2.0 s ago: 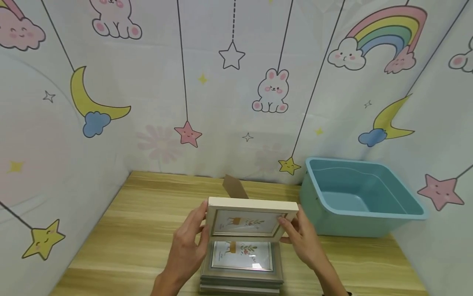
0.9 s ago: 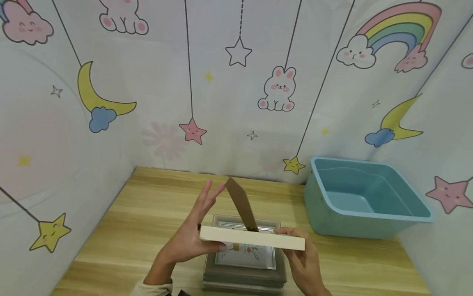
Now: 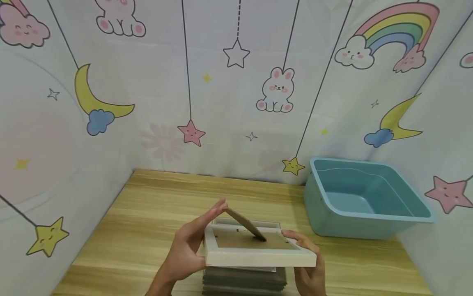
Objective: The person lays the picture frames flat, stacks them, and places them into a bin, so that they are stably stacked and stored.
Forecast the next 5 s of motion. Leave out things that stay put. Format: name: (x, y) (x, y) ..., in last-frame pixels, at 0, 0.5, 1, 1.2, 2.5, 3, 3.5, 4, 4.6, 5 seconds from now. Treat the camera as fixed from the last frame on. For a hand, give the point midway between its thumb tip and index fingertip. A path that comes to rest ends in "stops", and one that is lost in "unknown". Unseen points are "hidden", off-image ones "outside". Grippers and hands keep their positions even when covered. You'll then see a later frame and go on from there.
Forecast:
cream picture frame: (256, 245) (257, 245) (251, 232) (247, 228) (249, 241) (247, 243) (246, 244) stops
left hand: (220, 232) (217, 242) (210, 225) (207, 217) (210, 224) (210, 228) (210, 230) (210, 233) (210, 227) (233, 231)
right hand: (288, 245) (286, 242) (285, 231) (285, 231) (282, 236) (276, 238) (274, 239) (274, 241) (275, 242) (307, 226)

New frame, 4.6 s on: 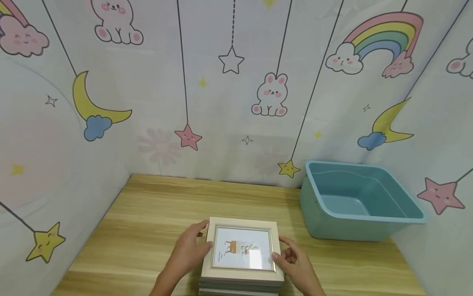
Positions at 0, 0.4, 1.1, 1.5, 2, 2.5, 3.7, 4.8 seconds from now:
left hand: (207, 230) (229, 233) (231, 240) (231, 240) unknown
right hand: (271, 243) (301, 227) (328, 214) (305, 211) (279, 207) (336, 196) (306, 198) (269, 195)

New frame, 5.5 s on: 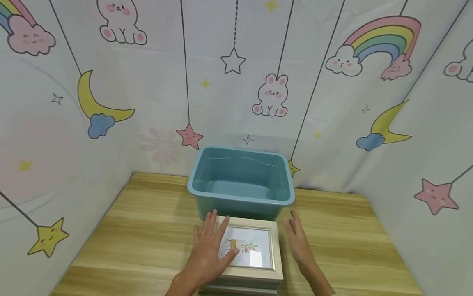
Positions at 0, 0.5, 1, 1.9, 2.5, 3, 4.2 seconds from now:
left hand: (229, 230) (206, 233) (211, 232) (210, 231) (212, 229) (216, 237) (212, 249)
right hand: (285, 211) (272, 235) (267, 238) (272, 238) (276, 235) (270, 239) (269, 245)

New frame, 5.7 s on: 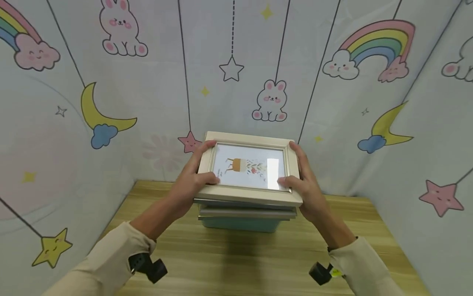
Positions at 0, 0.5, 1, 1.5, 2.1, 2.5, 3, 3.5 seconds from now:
cream picture frame: (250, 167) (245, 156) (246, 156) (243, 165) (241, 169) (241, 171) (241, 171) (236, 190)
stack of gray picture frames: (247, 209) (245, 188) (245, 186) (242, 192) (242, 194) (240, 194) (240, 194) hidden
left hand: (214, 161) (217, 151) (220, 151) (218, 159) (218, 165) (217, 166) (218, 167) (214, 163)
right hand: (280, 160) (269, 150) (267, 152) (262, 160) (260, 163) (259, 165) (259, 165) (260, 170)

